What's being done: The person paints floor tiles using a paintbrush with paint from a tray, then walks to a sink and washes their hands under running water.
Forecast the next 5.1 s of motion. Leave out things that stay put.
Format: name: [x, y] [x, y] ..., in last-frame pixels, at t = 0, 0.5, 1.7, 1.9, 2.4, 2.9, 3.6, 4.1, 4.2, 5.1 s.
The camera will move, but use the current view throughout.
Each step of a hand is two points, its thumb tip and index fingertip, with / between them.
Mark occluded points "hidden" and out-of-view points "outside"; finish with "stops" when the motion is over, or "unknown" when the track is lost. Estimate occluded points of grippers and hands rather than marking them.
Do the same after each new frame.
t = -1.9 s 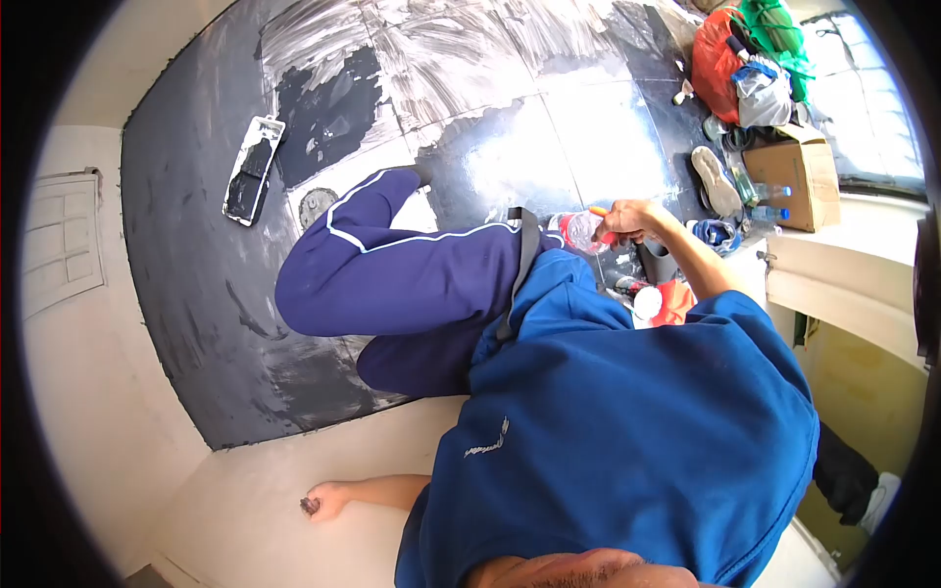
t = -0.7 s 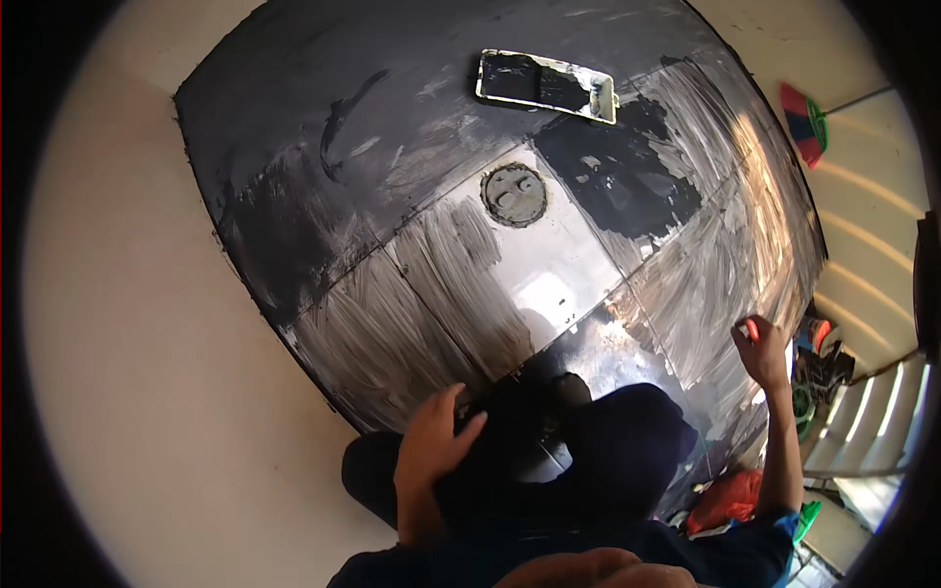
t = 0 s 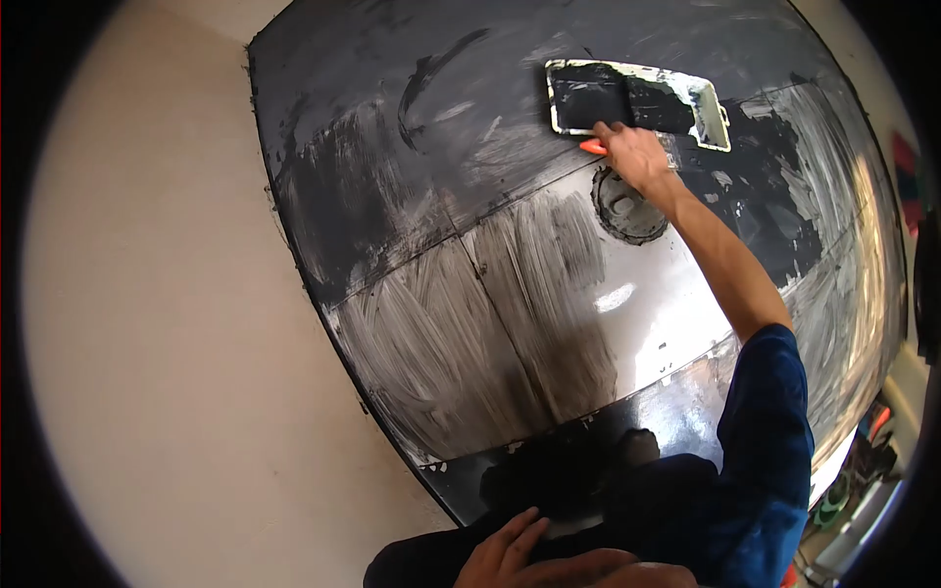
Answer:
orange-handled paintbrush: [615, 147] [594, 74] [568, 102] [599, 127] [561, 257] [637, 168] [674, 340] [730, 358] [716, 360] [618, 326]
white paint tray: [635, 101] [605, 106] stops
left hand: [544, 558]/[537, 510] [526, 580]/[533, 534] outside/[557, 559] outside/[551, 569] [549, 585]/[540, 546] outside/[539, 554] outside/[582, 585] outside outside outside
right hand: [611, 144]/[601, 132] [585, 40]/[601, 71] [559, 85]/[568, 103] [587, 132]/[588, 128] [573, 262]/[561, 254] [632, 184]/[628, 174] [675, 362]/[665, 354] [725, 365]/[726, 358] [705, 372]/[706, 362] [633, 329]/[625, 322]

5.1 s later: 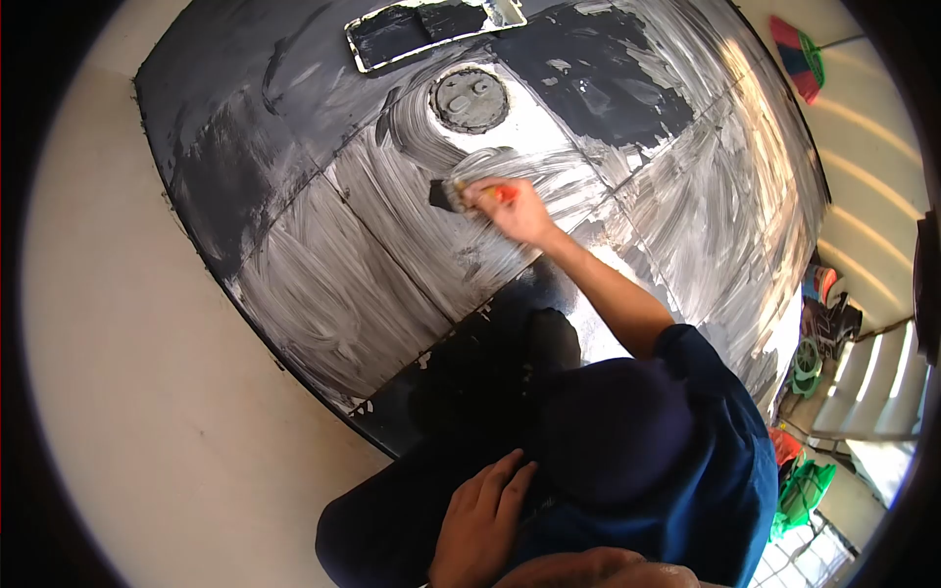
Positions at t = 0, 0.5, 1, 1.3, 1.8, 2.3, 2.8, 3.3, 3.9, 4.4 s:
orange-handled paintbrush: [469, 194] [522, 92] [454, 199] [513, 172] [511, 87] [418, 156] [493, 68] [402, 28] [302, 55] [231, 164]
left hand: [540, 520]/[527, 465] [541, 521]/[523, 471] [542, 513]/[532, 466] [548, 515]/[533, 465] [556, 520]/[531, 466] [549, 510]/[536, 463] [513, 494]/[511, 455] [456, 450]/[458, 422] [416, 438]/[422, 412] [398, 479]/[404, 450]
right hand: [483, 192]/[476, 189] [524, 98]/[519, 89] [462, 219]/[453, 208] [531, 158]/[518, 156] [513, 94]/[514, 86] [425, 169]/[421, 161] [486, 69]/[489, 62] [405, 29]/[398, 26] [299, 60]/[301, 58] [227, 164]/[231, 162]

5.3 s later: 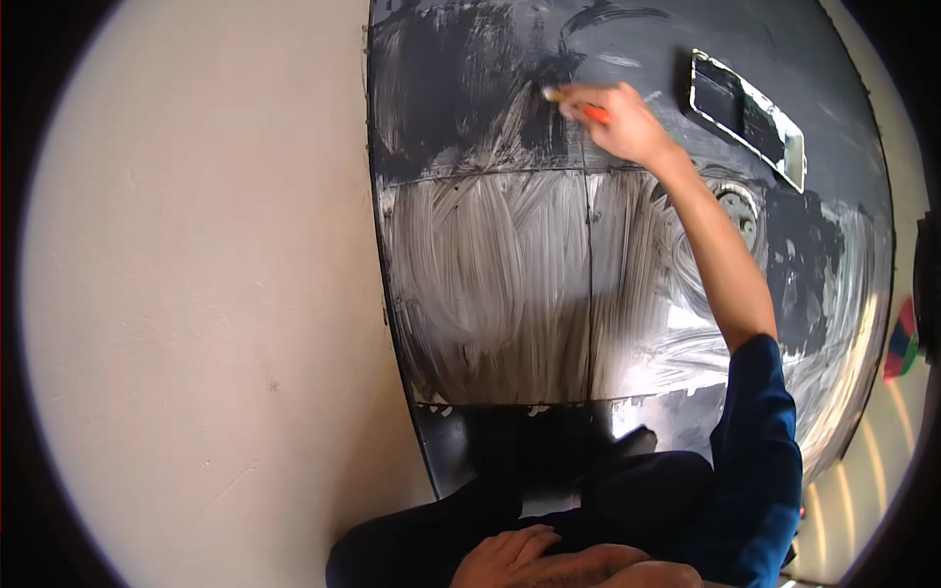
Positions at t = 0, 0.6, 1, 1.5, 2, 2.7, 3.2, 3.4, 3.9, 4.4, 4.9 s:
orange-handled paintbrush: [566, 100] [599, 197] [585, 351] [733, 303] [763, 309] [749, 354] [719, 368] [697, 399] [746, 392] [772, 327] [744, 285]
left hand: [548, 565]/[562, 534] [557, 575]/[570, 550] [565, 576]/[584, 553] outside/[619, 574] outside/[636, 576] outside outside outside outside/[638, 587] outside/[635, 583] [594, 585]/[605, 558]
right hand: [580, 121]/[568, 112] [622, 218]/[613, 210] [611, 376]/[599, 371] [730, 331]/[737, 316] [763, 328]/[764, 320] [743, 369]/[747, 360] [738, 383]/[738, 375] [701, 421]/[704, 412] [747, 406]/[751, 399] [768, 355]/[772, 342] [791, 304]/[781, 300]

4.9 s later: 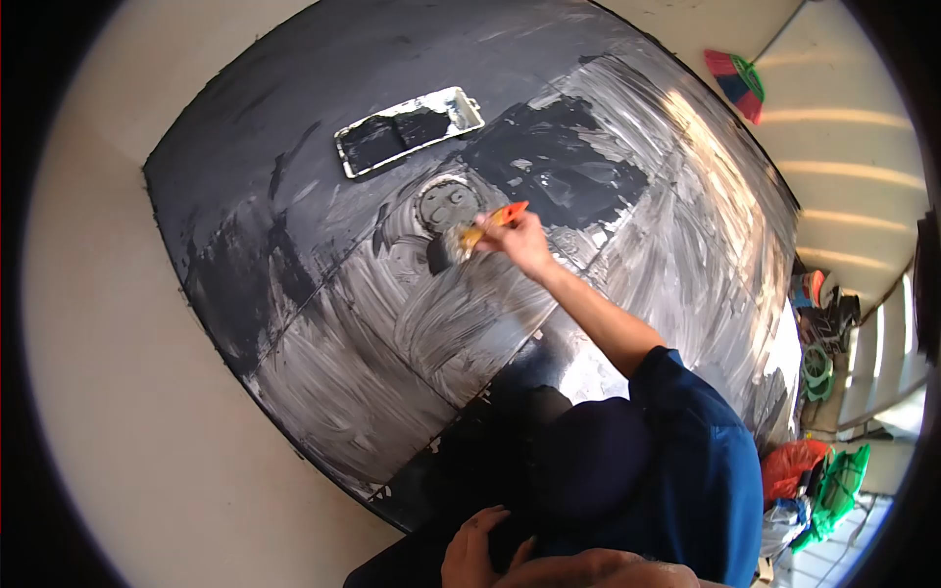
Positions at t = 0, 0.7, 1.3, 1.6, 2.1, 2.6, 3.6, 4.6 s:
orange-handled paintbrush: [472, 237] [404, 139] [404, 139] [404, 139] [404, 139] hidden hidden hidden
left hand: [524, 537]/[502, 509] [525, 540]/[500, 500] [510, 555]/[504, 527] outside unknown
right hand: [478, 216]/[479, 220] [467, 247]/[466, 239] [631, 455]/[634, 449] [732, 552]/[726, 548] unknown

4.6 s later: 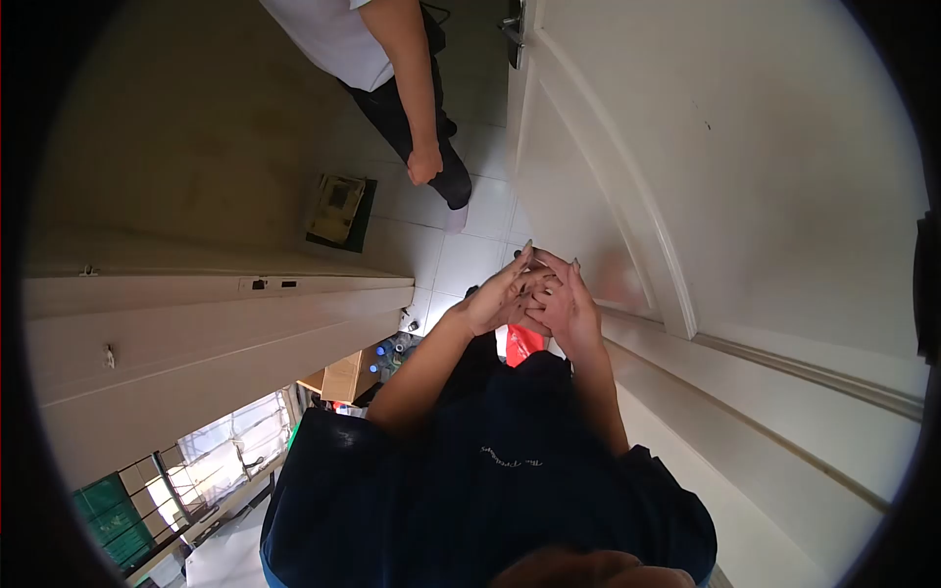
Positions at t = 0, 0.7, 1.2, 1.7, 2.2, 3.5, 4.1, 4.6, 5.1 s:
white panelled door: [691, 176] [691, 176] [745, 146] [771, 194] outside stops
left hand: [522, 246]/[570, 284] [437, 48]/[489, 57] [531, 41]/[524, 40] [544, 44]/[537, 43] [529, 39]/[529, 48] [517, 45]/[512, 51] [505, 16]/[504, 25] outside/[473, 0] outside
right hand: [579, 269]/[534, 262] [489, 41]/[466, 57] outside outside outside outside outside outside outside

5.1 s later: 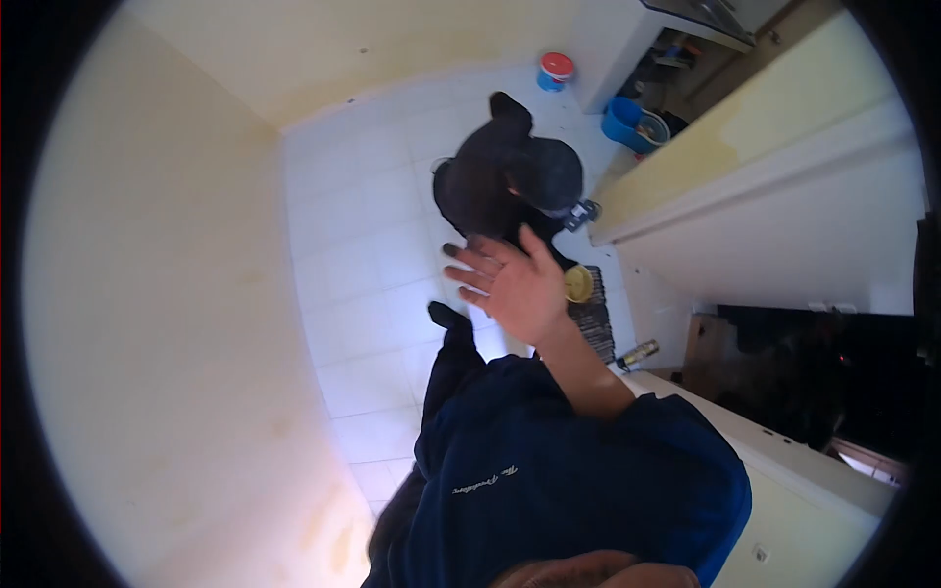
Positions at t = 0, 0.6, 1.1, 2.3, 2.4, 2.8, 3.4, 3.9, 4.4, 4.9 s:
left hand: [424, 426]/[429, 426] [292, 250]/[288, 251] [311, 188]/[314, 195] outside outside outside outside outside stops
right hand: [527, 225]/[468, 237] [368, 65]/[362, 69] outside outside outside [622, 4]/outside [668, 14]/[668, 10] [699, 11]/[699, 8] [709, 17]/[708, 13] outside

